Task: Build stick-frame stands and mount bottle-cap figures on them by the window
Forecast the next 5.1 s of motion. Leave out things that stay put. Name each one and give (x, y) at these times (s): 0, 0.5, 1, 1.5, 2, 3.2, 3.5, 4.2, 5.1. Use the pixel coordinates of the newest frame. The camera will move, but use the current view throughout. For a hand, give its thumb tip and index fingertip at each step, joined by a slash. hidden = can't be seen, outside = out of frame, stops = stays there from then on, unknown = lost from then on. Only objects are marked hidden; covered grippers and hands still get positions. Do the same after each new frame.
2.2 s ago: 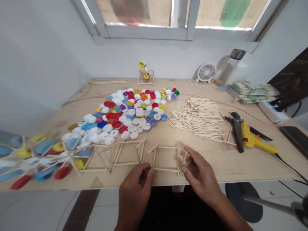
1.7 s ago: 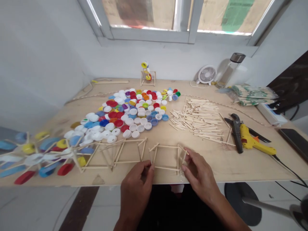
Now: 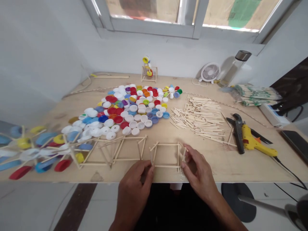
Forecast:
left hand: (152, 168)/(153, 167) (152, 171)/(152, 166) (151, 170)/(151, 168) (149, 171)/(151, 169) (150, 168)/(149, 163) (155, 168)/(154, 164) (156, 166)/(154, 155) (160, 162)/(158, 150) (160, 161)/(159, 148)

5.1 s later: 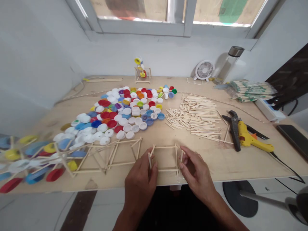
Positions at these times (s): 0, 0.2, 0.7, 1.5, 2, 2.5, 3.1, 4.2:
left hand: (155, 164)/(154, 151) (155, 164)/(154, 151) (154, 164)/(153, 150) (154, 165)/(152, 152) (147, 179)/(146, 176) (147, 182)/(148, 187) (142, 175)/(145, 176) (144, 171)/(146, 173)
right hand: (182, 165)/(181, 147) (181, 165)/(180, 148) (181, 165)/(180, 149) (181, 166)/(180, 148) (184, 167)/(184, 153) (180, 173)/(180, 170) (176, 170)/(177, 172) (179, 172)/(179, 174)

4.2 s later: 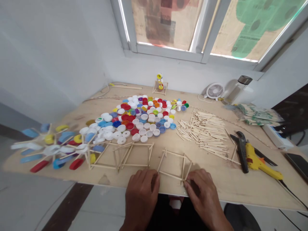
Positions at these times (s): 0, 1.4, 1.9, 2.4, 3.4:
small wooden stick-frame stand: (173, 165) (164, 160) stops
left hand: (156, 175)/(158, 177) (150, 172)/(149, 173) (151, 171)/(149, 173) (150, 171)/(149, 173) (149, 176)/(147, 173)
right hand: (187, 182)/(187, 185) (178, 173)/(178, 177) (182, 174)/(181, 178) (181, 174)/(180, 177) (194, 177)/(190, 176)

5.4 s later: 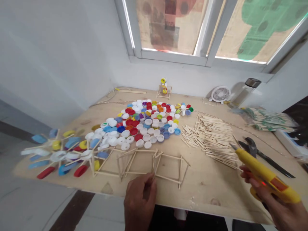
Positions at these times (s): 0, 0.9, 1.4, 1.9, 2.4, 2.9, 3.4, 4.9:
yellow hot glue gun: (264, 174) (186, 140) (170, 139) (168, 139) (167, 139) (167, 138) (173, 138) (269, 161)
right hand: (250, 180)/(246, 167) (187, 148)/(187, 150) (173, 149)/(173, 149) (172, 149)/(171, 148) (171, 148)/(171, 147) (171, 148)/(169, 145) (177, 149)/(172, 145) (264, 164)/(273, 153)

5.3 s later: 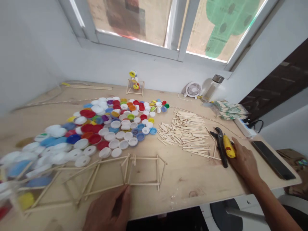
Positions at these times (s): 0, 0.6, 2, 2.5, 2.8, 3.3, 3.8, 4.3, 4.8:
yellow hot glue gun: (229, 148) (234, 154) stops
left hand: (128, 191)/(128, 189) (126, 194)/(128, 191) (130, 189)/(128, 190) (130, 190)/(128, 191) (128, 191)/(126, 192) (128, 193)/(126, 194) stops
right hand: (230, 151)/(233, 138) (189, 175)/(187, 165) (164, 178)/(166, 185) (162, 177)/(162, 183) (161, 176)/(161, 182) (161, 177)/(163, 185) (162, 177)/(159, 181) (163, 179)/(159, 181) (162, 178)/(159, 184)

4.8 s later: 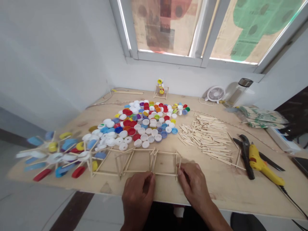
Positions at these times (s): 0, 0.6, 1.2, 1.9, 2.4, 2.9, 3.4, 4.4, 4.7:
left hand: (153, 178)/(152, 177) (152, 177)/(152, 177) (152, 179)/(150, 177) (149, 187)/(150, 186) (172, 199)/(178, 190) (172, 196)/(176, 188) stops

